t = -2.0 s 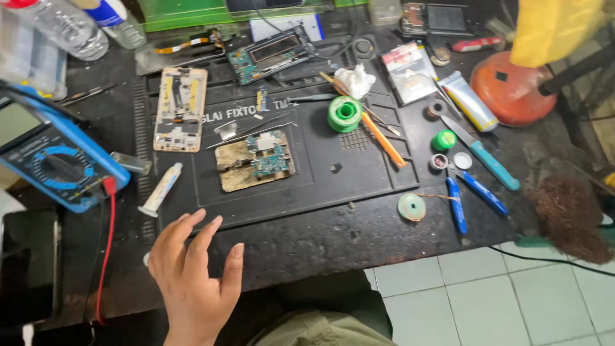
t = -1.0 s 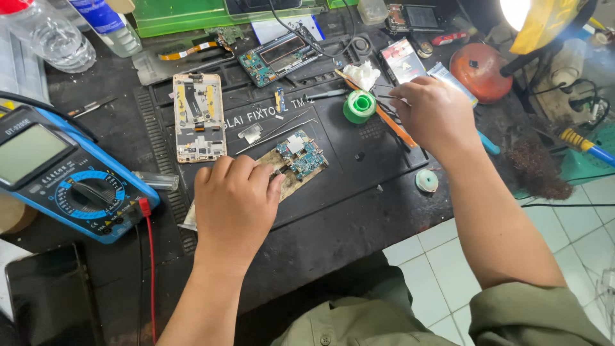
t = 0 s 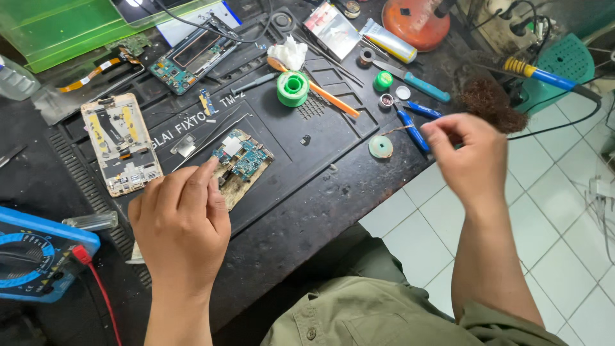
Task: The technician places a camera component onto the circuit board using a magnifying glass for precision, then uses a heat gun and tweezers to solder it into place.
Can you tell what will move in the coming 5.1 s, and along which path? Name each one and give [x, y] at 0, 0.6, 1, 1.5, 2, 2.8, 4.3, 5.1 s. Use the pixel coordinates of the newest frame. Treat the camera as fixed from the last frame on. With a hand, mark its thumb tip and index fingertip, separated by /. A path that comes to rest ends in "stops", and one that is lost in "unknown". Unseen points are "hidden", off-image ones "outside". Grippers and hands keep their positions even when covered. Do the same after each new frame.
pale green solder wick spool: [381, 147] [388, 119] outside [308, 6] stops
silver tweezers: [211, 140] [211, 140] [211, 140] [211, 140] [211, 140] [211, 140] [220, 129] [326, 160]
left hand: [209, 185]/[216, 168] [235, 184]/[222, 166] [224, 185]/[213, 170] [242, 187]/[237, 190] [230, 259]/[244, 241] [263, 256]/[216, 243] [209, 152]/[198, 144] [327, 215]/[320, 171]
right hand: [428, 130]/[431, 134] [381, 134]/[402, 119] [309, 3]/outside [427, 113]/[403, 122] [401, 190]/[393, 193] [390, 188]/[386, 186] [384, 170]/[374, 174] [328, 147]/[318, 132]

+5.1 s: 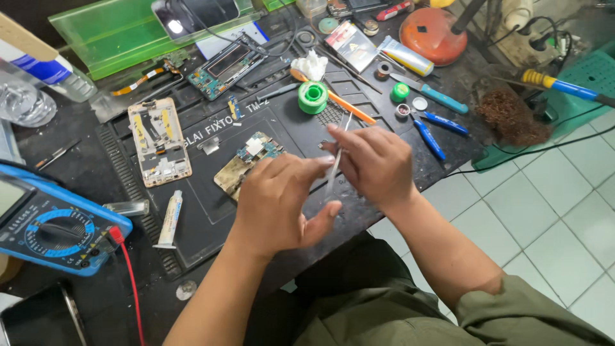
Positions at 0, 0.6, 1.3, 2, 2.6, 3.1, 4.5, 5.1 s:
silver tweezers: [337, 159] [359, 174] [355, 175] [331, 105] [307, 152] [312, 140] [312, 147] [311, 146]
left hand: [337, 208]/[331, 167] [237, 175]/[219, 128] [236, 175]/[218, 129] [173, 161]/[160, 119] [160, 137]/[147, 119] [184, 135]/[178, 123] [187, 131]/[192, 128] [188, 131]/[193, 127]
right hand: [341, 148]/[331, 133] [339, 170]/[350, 170] [336, 170]/[343, 169] [299, 100]/[304, 97] [286, 158]/[286, 148] [298, 148]/[291, 137] [283, 156]/[289, 150] [283, 157]/[285, 149]

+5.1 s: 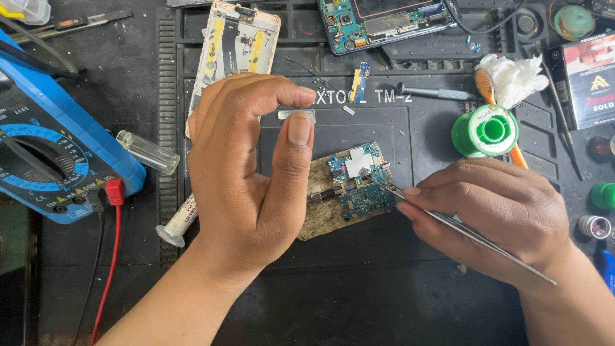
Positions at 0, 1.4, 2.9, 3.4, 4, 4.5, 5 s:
silver tweezers: [465, 232] [426, 259] [481, 301] [533, 250] [521, 253] [527, 251] [529, 252]
left hand: [299, 126]/[307, 111] [450, 229]/[449, 232] outside/[482, 340] outside/[466, 322] [449, 292]/[445, 241] [427, 269]/[422, 218] [435, 281]/[424, 225]
right hand: [404, 214]/[416, 207] [428, 270]/[441, 266] outside [568, 316]/[584, 311] [557, 319]/[579, 328] [575, 333]/[585, 340] [580, 336]/[587, 342]

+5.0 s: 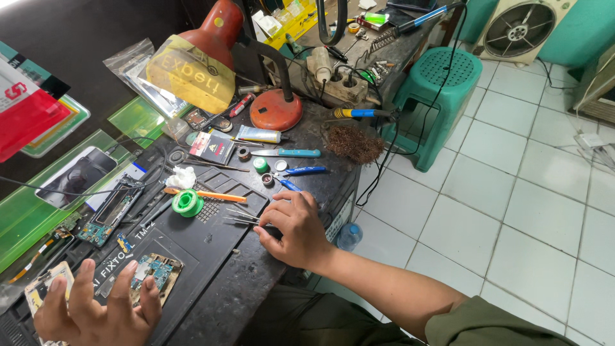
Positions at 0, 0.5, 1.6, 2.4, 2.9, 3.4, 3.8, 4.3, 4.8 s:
crumpled white tissue: [181, 178] [181, 178] [156, 151] [165, 173] stops
gold phone frame with yellow tape: [48, 291] [48, 291] [48, 291] [48, 291] [48, 291] [48, 291] [48, 291] [54, 298] [54, 312]
left hand: [152, 288]/[129, 278] outside outside outside outside [79, 301]/outside [76, 296]/outside [82, 298]/outside [69, 328]/[35, 339]
right hand: [259, 235]/[265, 233] [244, 257]/[253, 232] [164, 156]/[160, 153] [131, 215]/[124, 222] [136, 283]/[111, 299] [257, 236]/[253, 223] [259, 237]/[258, 220] [261, 240]/[259, 218] [241, 220]/[241, 213]

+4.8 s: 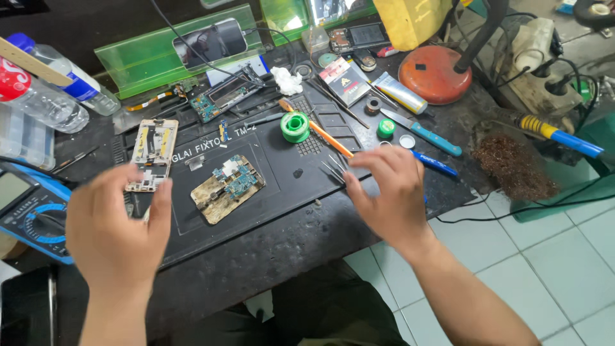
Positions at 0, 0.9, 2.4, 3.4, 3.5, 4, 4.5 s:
cigarette pack: [344, 82] [334, 68] stops
black folding magnifier loupe: hidden hidden [244, 143] [244, 137] [238, 151] [263, 177] [281, 172]
left hand: [164, 187]/[137, 181] [219, 268]/[183, 243] [234, 159]/[213, 127] [253, 175]/[189, 120] [256, 182]/[214, 131] [262, 195]/[236, 163] [270, 192]/[244, 168]
right hand: [349, 178]/[353, 172] [357, 75]/[362, 63] [260, 140]/[252, 147] [241, 139]/[249, 137] [235, 153]/[243, 144] [252, 159]/[272, 181] [285, 151]/[302, 163]

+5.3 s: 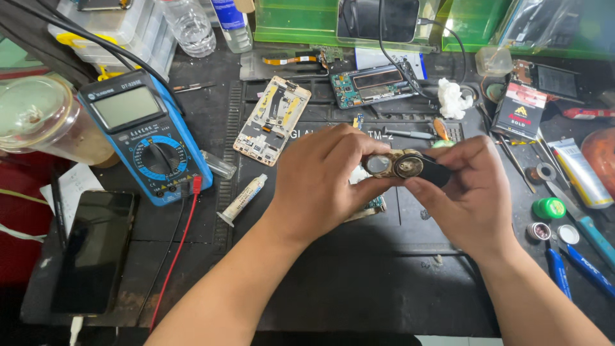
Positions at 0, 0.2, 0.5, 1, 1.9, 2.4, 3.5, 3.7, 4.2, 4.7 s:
circuit board in stained holder: [363, 197] [363, 197] [363, 197] [363, 197] [345, 173] stops
black folding magnifier loupe: [407, 166] [409, 180] [458, 139] [392, 187] [383, 185] [384, 186] [383, 183] stops
left hand: [408, 184]/[382, 153] [401, 200]/[390, 167] [324, 146]/[316, 131] [330, 173]/[328, 165] [318, 210]/[314, 205] [318, 211]/[312, 203] stops
right hand: [414, 188]/[446, 170] [395, 207]/[404, 166] [443, 160]/[466, 121] [390, 203]/[389, 174] [375, 199]/[379, 173] [376, 201]/[382, 175] [374, 199]/[380, 173] stops

